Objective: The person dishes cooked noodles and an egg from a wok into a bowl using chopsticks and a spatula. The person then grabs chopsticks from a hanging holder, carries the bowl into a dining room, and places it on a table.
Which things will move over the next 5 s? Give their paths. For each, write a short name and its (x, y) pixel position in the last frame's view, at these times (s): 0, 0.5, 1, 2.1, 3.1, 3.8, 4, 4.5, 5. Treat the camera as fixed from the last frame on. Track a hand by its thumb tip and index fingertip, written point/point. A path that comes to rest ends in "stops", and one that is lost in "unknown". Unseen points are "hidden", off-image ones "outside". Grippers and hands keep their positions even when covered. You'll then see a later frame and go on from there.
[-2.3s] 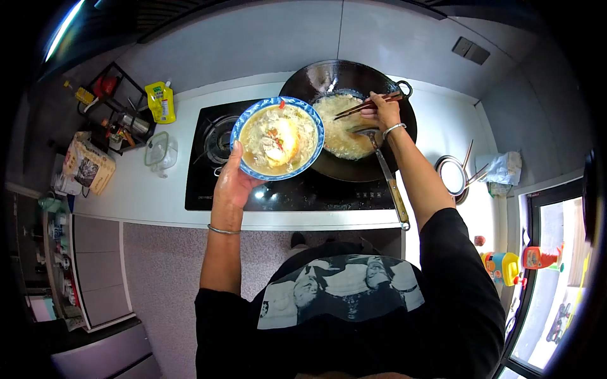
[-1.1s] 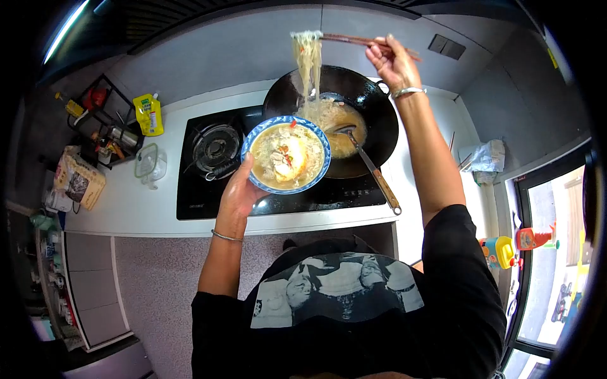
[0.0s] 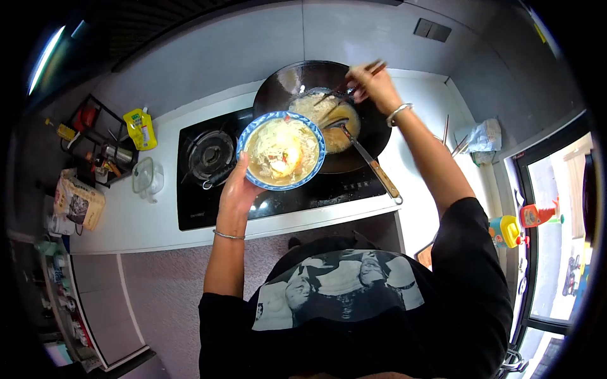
blue-and-white patterned bowl: (281, 151) (279, 152) (278, 154) (277, 152) (283, 155) (283, 159) (284, 161) (291, 164) (334, 170)
pair of reddish-brown chopsticks: (349, 84) (340, 97) (342, 76) hidden (335, 103) (338, 145) (342, 147) hidden hidden
bunch of cooked noodles: (308, 106) (304, 109) (300, 91) (270, 59) (282, 153) (281, 159) (283, 160) (289, 162) (332, 167)
left hand: (242, 152)/(260, 149) (239, 158)/(255, 153) (238, 159)/(254, 155) (239, 154)/(256, 151) (240, 158)/(260, 152) (242, 160)/(257, 154) (243, 160)/(260, 155) (248, 159)/(266, 155) (293, 156)/(308, 152)
right hand: (353, 68)/(351, 78) (345, 86)/(341, 93) (361, 67)/(354, 71) outside (363, 92)/(352, 97) (345, 155)/(349, 153) (347, 159)/(347, 154) (378, 155)/(364, 136) (454, 274)/(465, 260)

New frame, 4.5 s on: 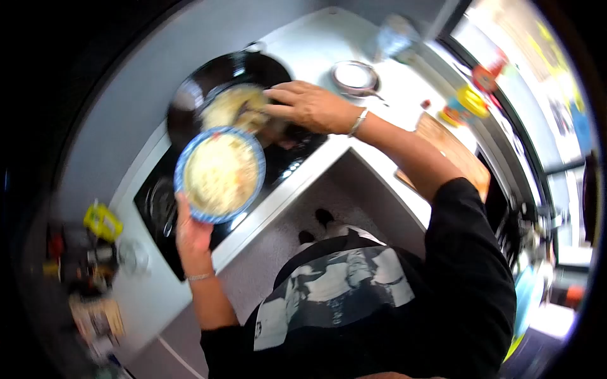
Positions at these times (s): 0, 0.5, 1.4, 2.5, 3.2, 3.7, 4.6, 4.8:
blue-and-white patterned bowl: (220, 174) (262, 160) (505, 214) (528, 226) (529, 226) (523, 224) (515, 237) (510, 232)
bunch of cooked noodles: (220, 172) (264, 159) (504, 213) (528, 225) (529, 225) (523, 223) (515, 235) (511, 231)
grey-white dishcloth: hidden (555, 260) (542, 232) (550, 264) hidden hidden (519, 262) (516, 261)
left hand: (180, 195)/(194, 181) (203, 170)/(221, 155) (508, 210)/(495, 201) (536, 211)/(526, 206) (538, 208)/(527, 206) (530, 206)/(520, 206) (517, 220)/(507, 225) (511, 220)/(500, 221)
right hand: (292, 115)/(266, 106) (439, 182)/(441, 163) (537, 226)/(541, 230) (531, 263)/(530, 250) (537, 206)/(534, 203) (519, 233)/(514, 222) (514, 253)/(505, 248) (517, 257)/(510, 254)

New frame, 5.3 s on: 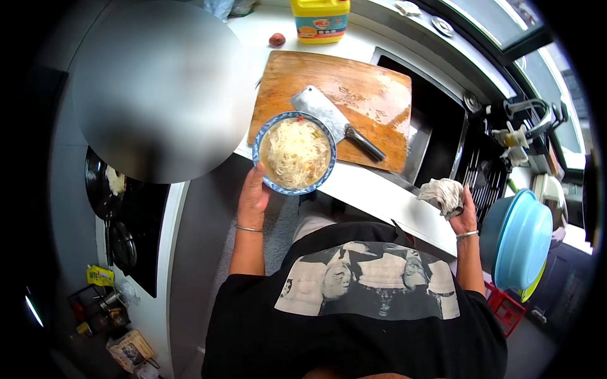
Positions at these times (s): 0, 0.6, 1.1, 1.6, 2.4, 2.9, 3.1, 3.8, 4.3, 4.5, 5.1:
blue-and-white patterned bowl: (294, 153) (269, 136) (266, 129) (258, 127) stops
bunch of cooked noodles: (294, 151) (269, 135) (268, 127) (259, 125) stops
grey-white dishcloth: (442, 195) (452, 199) (496, 214) hidden hidden hidden hidden hidden hidden hidden hidden
left hand: (259, 163)/(274, 153) (239, 150)/(252, 142) (232, 135)/(244, 132) (217, 156)/(226, 154) (64, 299)/(56, 307) unknown
right hand: (467, 184)/(450, 180) (477, 191)/(461, 185) (510, 211)/(503, 207) (510, 144)/(518, 138) unknown

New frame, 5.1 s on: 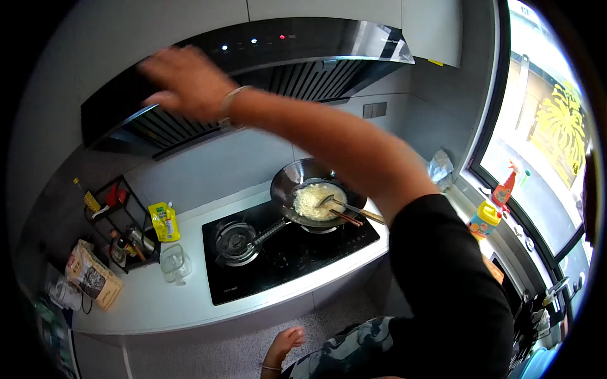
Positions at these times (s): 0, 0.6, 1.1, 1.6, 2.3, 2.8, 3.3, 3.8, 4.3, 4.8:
left hand: (300, 329)/(303, 328) (337, 306)/(336, 307) (296, 332)/(298, 333) (270, 351)/(274, 350) (294, 346)/(295, 348) (340, 363)/(336, 364) (355, 372)/(350, 370) outside unknown
right hand: (152, 103)/(150, 64) (412, 47)/(424, 39) (300, 31)/(316, 11) (102, 134)/(112, 87) (254, 354)/(250, 350) (405, 373)/(402, 375) outside outside unknown

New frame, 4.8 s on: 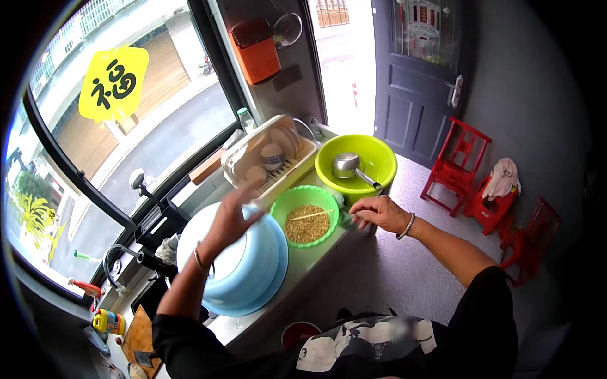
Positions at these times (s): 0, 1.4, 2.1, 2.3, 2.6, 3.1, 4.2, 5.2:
dark translucent utensil holder lid: (251, 32) (264, 15) (262, 16) (261, 15) (261, 15) (252, 19) stops
pair of brown wooden chopsticks: hidden hidden hidden hidden (274, 26) (301, 36) hidden hidden
left hand: (264, 214)/(261, 182) (244, 21)/(248, 25) (248, 25)/(248, 25) (250, 26)/(246, 25) (253, 29)/(247, 25) (241, 40)/(238, 41) (259, 39)/(256, 42) (265, 37)/(250, 37)
right hand: (361, 213)/(353, 213) (281, 27)/(281, 31) (267, 26)/(268, 28) (266, 26)/(267, 25) (275, 12)/(277, 15) (295, 8)/(294, 12) (246, 33)/(247, 29) (254, 28)/(257, 25)

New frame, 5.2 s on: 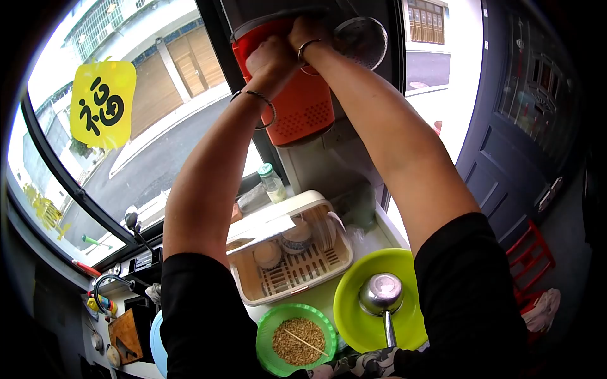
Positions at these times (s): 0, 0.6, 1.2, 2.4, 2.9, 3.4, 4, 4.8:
dark translucent utensil holder lid: (277, 17) (275, 18) (273, 18) hidden hidden hidden (253, 25) (263, 15)
pair of brown wooden chopsticks: hidden hidden hidden hidden (347, 86) (344, 84) (340, 81) (386, 53)
metal utensil with long handle: hidden hidden (283, 59) hidden (130, 238) (136, 238) (139, 248) (123, 252)
left hand: (306, 55)/(280, 51) (287, 56)/(263, 48) (286, 45)/(267, 28) unknown

